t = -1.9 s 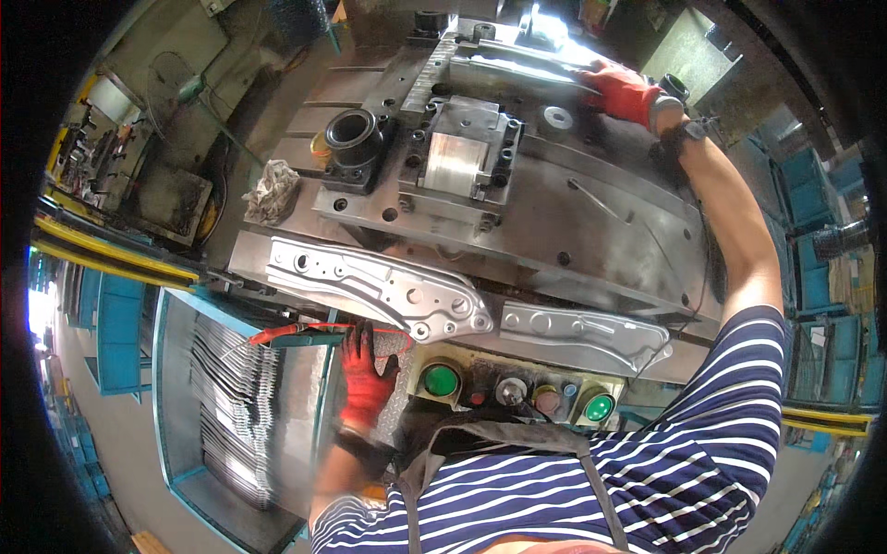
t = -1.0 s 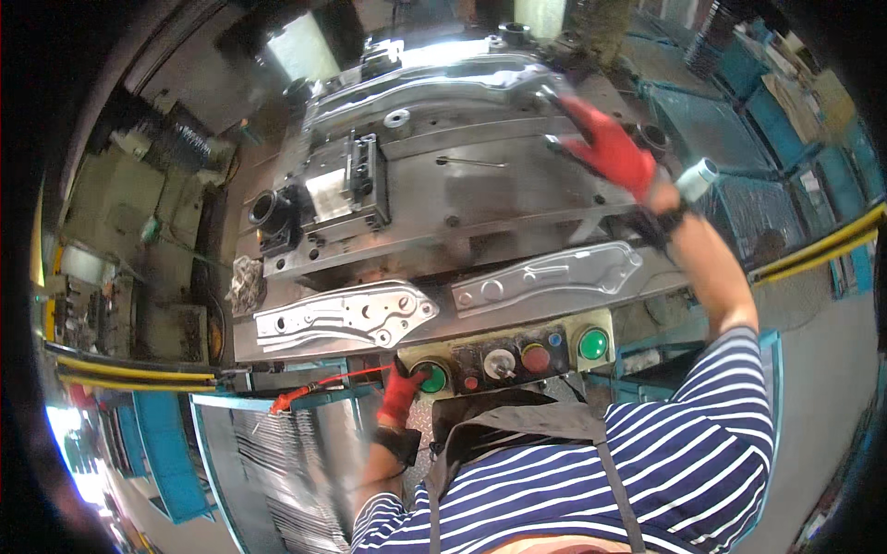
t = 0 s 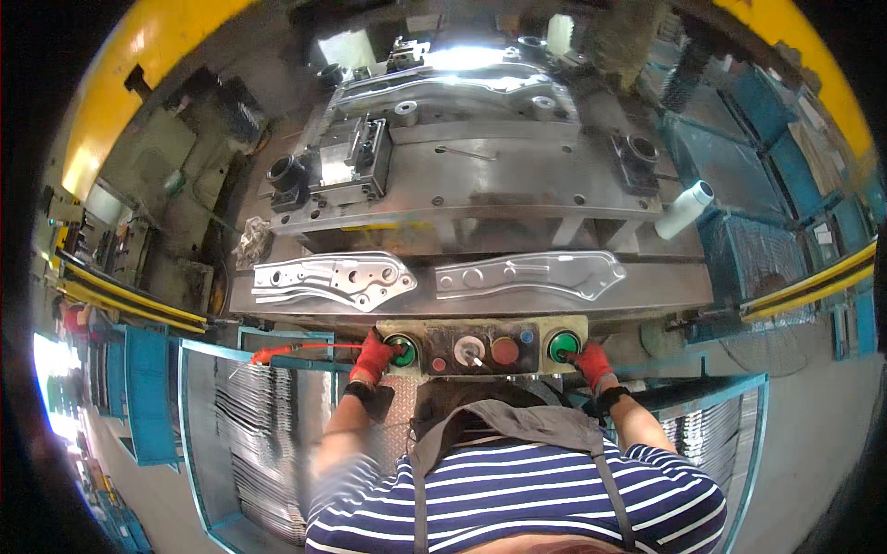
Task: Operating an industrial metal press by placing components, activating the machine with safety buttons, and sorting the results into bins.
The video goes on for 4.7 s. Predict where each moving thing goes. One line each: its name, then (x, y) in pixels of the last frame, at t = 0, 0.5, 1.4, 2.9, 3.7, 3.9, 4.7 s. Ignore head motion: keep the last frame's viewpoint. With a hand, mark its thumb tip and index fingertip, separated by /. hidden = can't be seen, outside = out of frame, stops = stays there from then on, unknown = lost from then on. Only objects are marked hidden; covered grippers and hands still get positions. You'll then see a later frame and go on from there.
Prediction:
stamped silver metal bracket: (443, 82) hidden hidden hidden (461, 82) (437, 74) (313, 290)
stamped silver metal bracket: (531, 271) (531, 271) (528, 278) (582, 154) (600, 169) (594, 172) (600, 151)
left hand: (400, 349)/(382, 328) (395, 346)/(385, 328) (406, 361)/(384, 334) (608, 279)/(581, 215) (459, 89)/(461, 69) (448, 76)/(457, 49) (310, 289)/(309, 254)
right hand: (563, 355)/(572, 344) (565, 351)/(574, 342) (532, 294)/(515, 256) (580, 123)/(567, 133) (592, 134)/(581, 142) (591, 140)/(580, 144) (592, 158)/(583, 144)

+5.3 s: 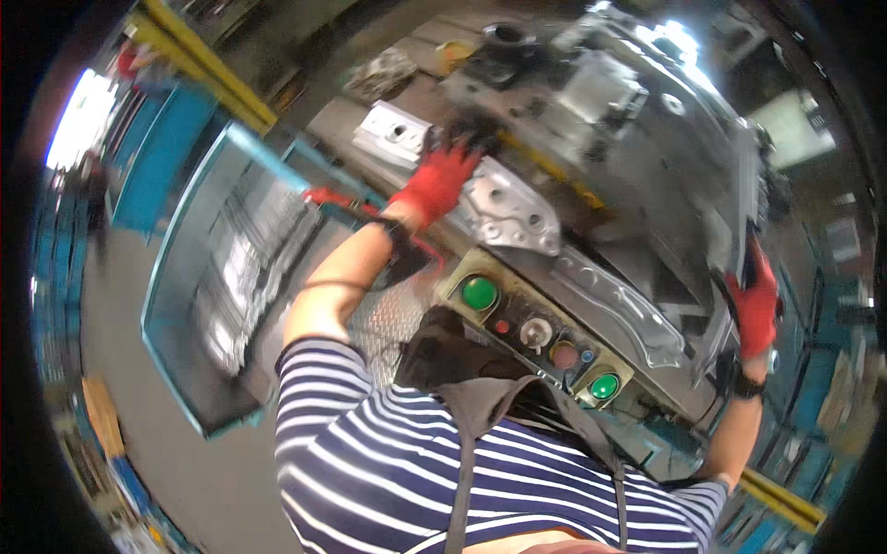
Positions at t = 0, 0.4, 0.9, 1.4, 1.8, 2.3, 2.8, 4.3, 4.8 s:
stamped silver metal bracket: (740, 249) (724, 90) (661, 71) (687, 97) stops
stamped silver metal bracket: (624, 305) (624, 305) (624, 305) (624, 305) (624, 305) (624, 305) (624, 305) (639, 301) (745, 291)
left hand: (453, 180)/(479, 145) (439, 200)/(463, 146) (438, 203)/(453, 156) (433, 215)/(407, 165) (461, 290)/(461, 263) (458, 286)/(449, 260) (454, 283)/(444, 256) (507, 333)/(530, 293) (702, 406)/(738, 324)
right hand: (730, 273)/(750, 235) (733, 134)/(736, 96) (686, 103)/(680, 81) (696, 164)/(715, 135) (624, 383)/(643, 378) (597, 374)/(607, 377) (592, 371)/(603, 372) (628, 333)/(659, 293) (768, 262)/(760, 240)

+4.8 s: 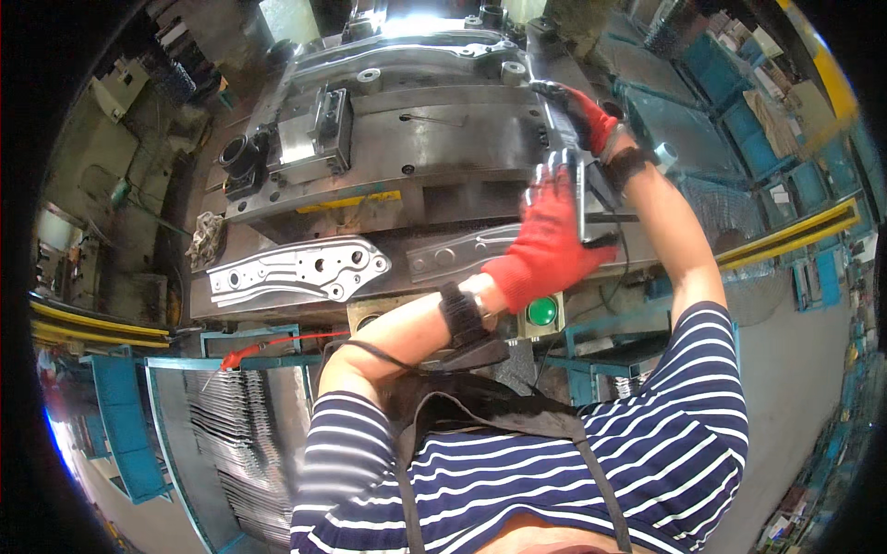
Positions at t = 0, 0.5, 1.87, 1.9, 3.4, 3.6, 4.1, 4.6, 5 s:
stamped silver metal bracket: (402, 51) (402, 51) (304, 143) (205, 190) (157, 373) (261, 293) (301, 277) stops
stamped silver metal bracket: (561, 132) (548, 127) (538, 140) (535, 142) (480, 188) (484, 186) (492, 236) (500, 183) (419, 44)
left hand: (604, 250)/(557, 161) (566, 237)/(540, 169) (313, 189)/(280, 133) (282, 222)/(255, 171) (229, 370)/(189, 346) (264, 310)/(232, 272) (292, 286)/(294, 245) (299, 293)/(289, 248) (304, 292)/(299, 245)
right hand: (550, 91)/(528, 85) (542, 112)/(529, 102) (534, 109)/(530, 102) (529, 112)/(527, 102) (478, 204)/(469, 166) (476, 208)/(470, 169) (499, 269)/(485, 221) (503, 210)/(495, 161) (449, 66)/(429, 37)

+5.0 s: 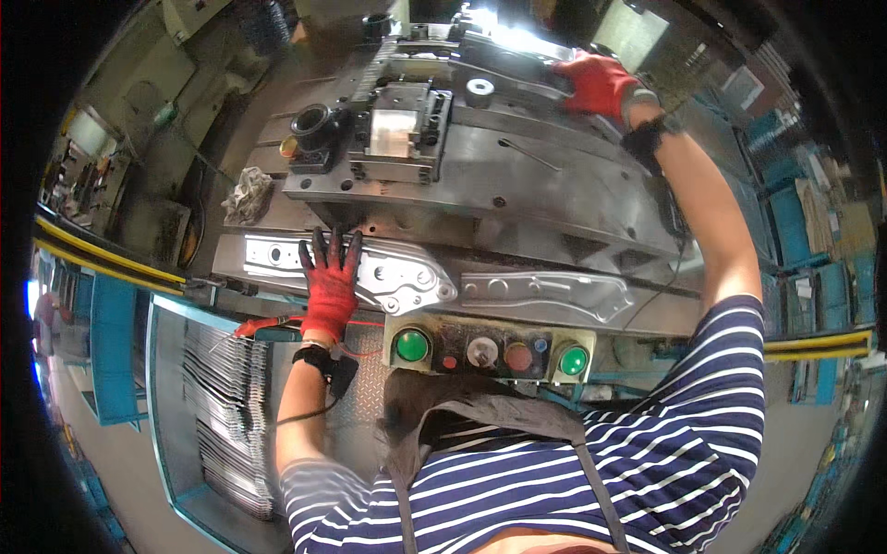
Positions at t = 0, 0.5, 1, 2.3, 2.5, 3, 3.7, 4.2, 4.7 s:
stamped silver metal bracket: (534, 66) (466, 58) (495, 50) stops
stack of stamped metal brackets: (352, 273) (352, 273) (352, 273) (356, 260) (346, 263) (331, 282) (341, 278) (336, 285) (315, 317)
left hand: (348, 285)/(356, 236) (352, 288)/(358, 242) (361, 294)/(348, 232) (357, 265)/(357, 282) (355, 270)/(356, 262) (340, 279)/(341, 261) (344, 280)/(346, 266) (360, 307)/(351, 292) (336, 326)/(344, 312)
right hand: (564, 104)/(551, 66) (497, 72)/(479, 56) (503, 76)/(496, 46) (421, 235)/(420, 230) (408, 231)/(406, 233) (382, 246)/(380, 248) (397, 231)/(391, 232) (384, 240)/(380, 251) (359, 272)/(354, 277)

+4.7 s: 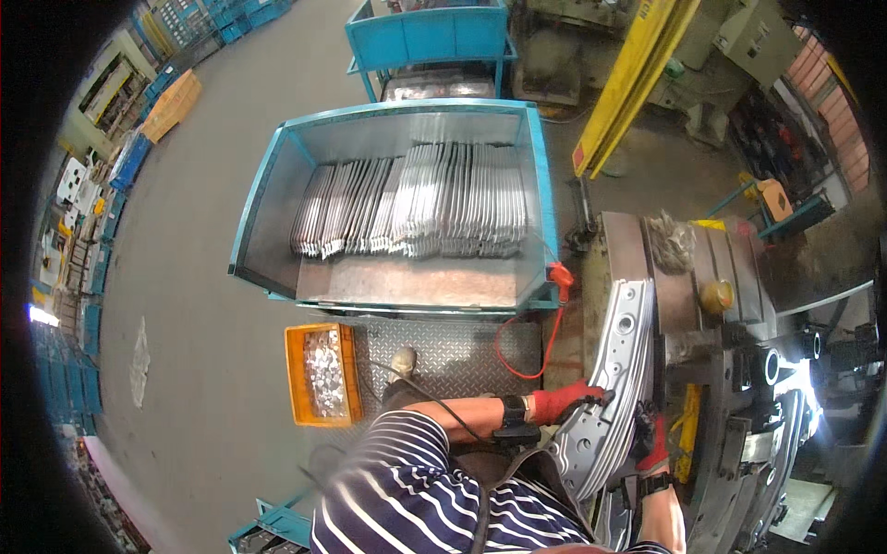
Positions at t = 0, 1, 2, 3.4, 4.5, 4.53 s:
stack of stamped metal brackets: (613, 391) (352, 222) (380, 191) (388, 193) stops
left hand: (600, 405)/(609, 406) (339, 219)/(351, 223) (381, 202)/(366, 192) (479, 359)/(494, 354) (497, 293)/(520, 292) (496, 288)/(522, 286)
right hand: (641, 410)/(633, 402) (375, 215)/(383, 217) (411, 174)/(410, 177) (491, 351)/(511, 322) (511, 309)/(534, 283) (510, 308)/(535, 280)

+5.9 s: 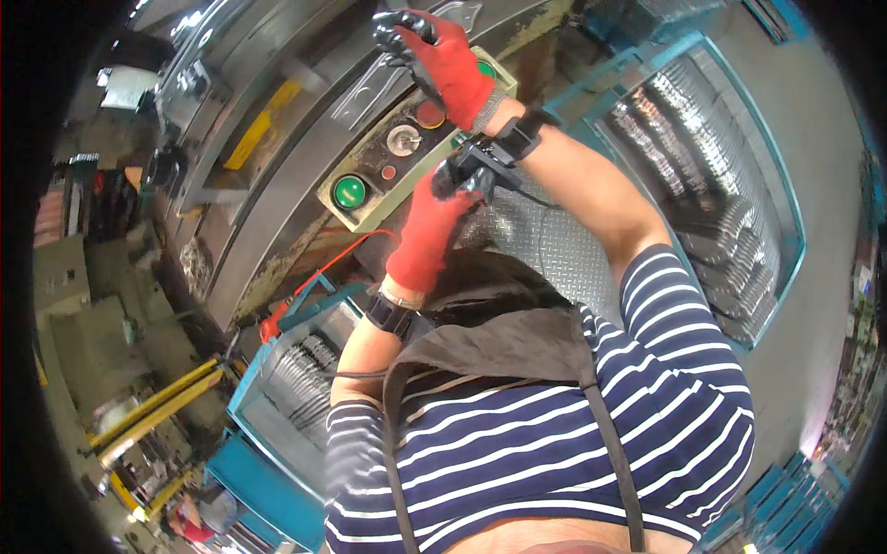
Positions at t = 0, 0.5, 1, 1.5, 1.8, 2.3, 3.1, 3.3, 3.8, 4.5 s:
left hand: (475, 193)/(468, 163) (489, 142)/(495, 122) (538, 98)/(540, 76) (597, 89)/(596, 69) (601, 98)/(595, 74) (554, 106)/(546, 79) (562, 122)/(567, 99) (579, 125)/(584, 103) (581, 121)/(583, 104) (567, 114)/(563, 106)
right hand: (399, 34)/(392, 17) outside outside outside outside outside outside (460, 3)/outside (488, 5)/outside outside

